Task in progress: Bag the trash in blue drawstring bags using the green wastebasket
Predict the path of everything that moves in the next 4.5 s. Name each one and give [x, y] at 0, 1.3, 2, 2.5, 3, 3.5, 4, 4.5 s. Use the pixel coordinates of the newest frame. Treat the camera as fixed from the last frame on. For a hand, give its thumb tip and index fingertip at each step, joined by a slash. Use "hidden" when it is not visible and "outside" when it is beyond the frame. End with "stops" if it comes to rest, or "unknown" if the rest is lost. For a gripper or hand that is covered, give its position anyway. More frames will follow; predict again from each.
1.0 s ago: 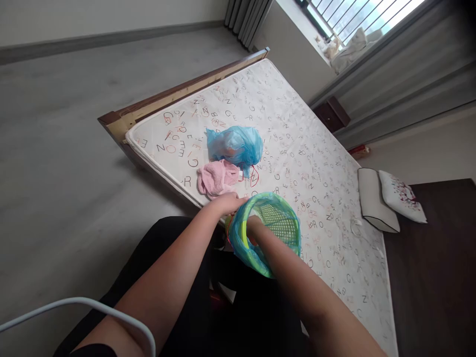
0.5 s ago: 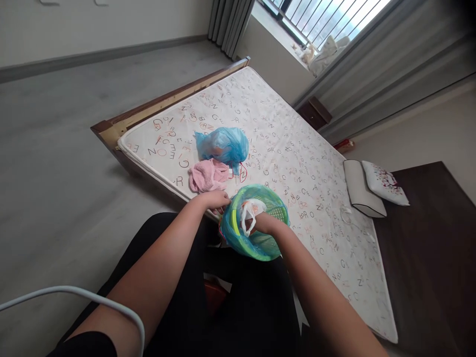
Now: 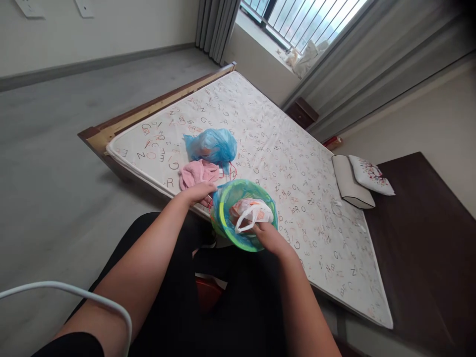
green plastic wastebasket: [246, 215] [240, 216] [246, 221] [228, 216] [230, 209] [222, 214] [227, 209] [243, 210]
blue drawstring bag: [242, 215] [240, 217] [251, 225] [229, 218] [249, 221] [232, 217] [235, 212] [245, 218]
white and orange plastic trash: [251, 212] [269, 242] [269, 242] [269, 242] [269, 242] hidden hidden hidden
left hand: [221, 192]/[218, 193] [200, 203]/[196, 205] [232, 224]/[223, 214] [240, 230]/[239, 215] [250, 218]/[243, 206] [229, 239]/[239, 230] [229, 241]/[234, 237] [233, 237]/[238, 235]
right hand: [250, 223]/[247, 216] [274, 222]/[271, 218] [289, 222]/[284, 215] [259, 228]/[262, 221] [267, 225]/[264, 223] [256, 233]/[259, 226] [250, 231]/[250, 229] [304, 228]/[298, 221]

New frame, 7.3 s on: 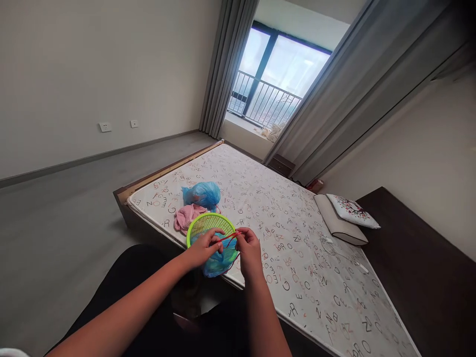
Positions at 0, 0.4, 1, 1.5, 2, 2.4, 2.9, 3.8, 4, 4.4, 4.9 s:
blue drawstring bag: [219, 258] [220, 255] [221, 251] [214, 251] [219, 254] [211, 252] [206, 251] [206, 252] [205, 251] stops
left hand: [222, 243]/[224, 235] [222, 244]/[227, 233] [222, 237]/[230, 234] [240, 246]/[239, 250] [231, 233]/[233, 240] [227, 225]/[228, 231] [227, 229]/[224, 239] [223, 232]/[223, 239] [222, 229]/[218, 241] [221, 226]/[220, 231] [217, 220]/[218, 226]
right hand: [236, 231]/[236, 231] [239, 229]/[239, 229] [242, 217]/[241, 219] [232, 217]/[228, 212] [243, 238]/[241, 239] [225, 245]/[228, 245] [225, 239]/[224, 229] [222, 239]/[220, 238] [221, 240]/[220, 239] [220, 235]/[220, 239] [222, 232]/[219, 237]

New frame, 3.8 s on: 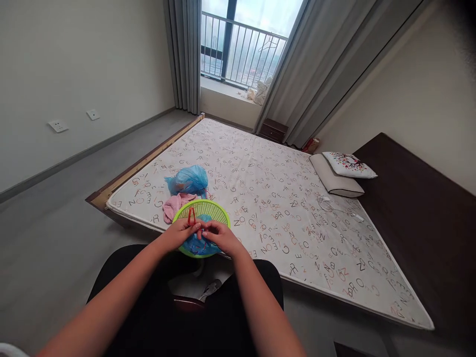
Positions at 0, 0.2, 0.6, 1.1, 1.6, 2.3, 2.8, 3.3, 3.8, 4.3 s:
green plastic wastebasket: [202, 225] [202, 225] [202, 225] [202, 225] [202, 225] [204, 231] [207, 230] [208, 231] [213, 232] [207, 234]
blue drawstring bag: [201, 240] [200, 239] [201, 238] [202, 235] [205, 233] [208, 226] [187, 167] [168, 172] [148, 178] [148, 178]
left hand: [202, 225]/[205, 231] [201, 222]/[200, 234] [200, 218]/[203, 221] [194, 213]/[200, 217] [194, 218]/[199, 224] [183, 241]/[171, 224] [180, 240]/[179, 225] [184, 239]/[184, 225] [183, 234]/[186, 230] [180, 237]/[188, 233]
right hand: [202, 233]/[201, 231] [202, 234]/[203, 232] [202, 227]/[203, 231] [204, 223]/[203, 228] [230, 202]/[225, 210] [207, 207]/[200, 207] [154, 107]/[148, 105] unknown

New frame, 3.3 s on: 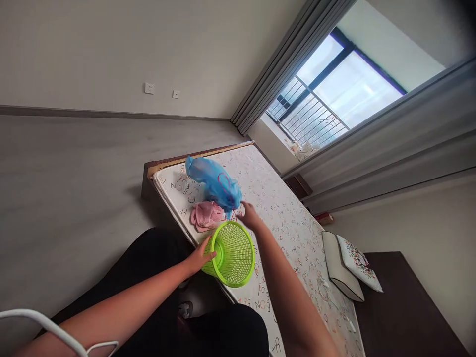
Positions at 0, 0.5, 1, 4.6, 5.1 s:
green plastic wastebasket: [229, 254] [231, 255] [227, 253] [237, 271] [239, 274]
blue drawstring bag: [218, 177] [199, 171] stops
left hand: [216, 252]/[213, 235] [214, 246]/[211, 241] [208, 245]/[211, 243] unknown

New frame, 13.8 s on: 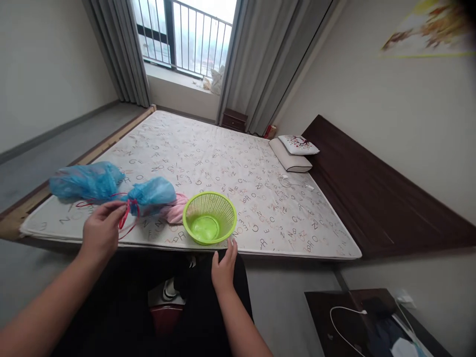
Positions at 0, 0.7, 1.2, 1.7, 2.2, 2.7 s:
blue drawstring bag: [151, 196] [140, 250] [155, 246] [153, 247] [151, 246] [154, 251]
left hand: [128, 207]/[124, 204] [148, 294]/[159, 285] [157, 298]/[166, 279] unknown
right hand: [220, 253]/[229, 240] [159, 285]/[165, 286] [152, 306]/[163, 289] [171, 282]/[178, 280] [175, 269]/[178, 275] [168, 284]/[175, 277]

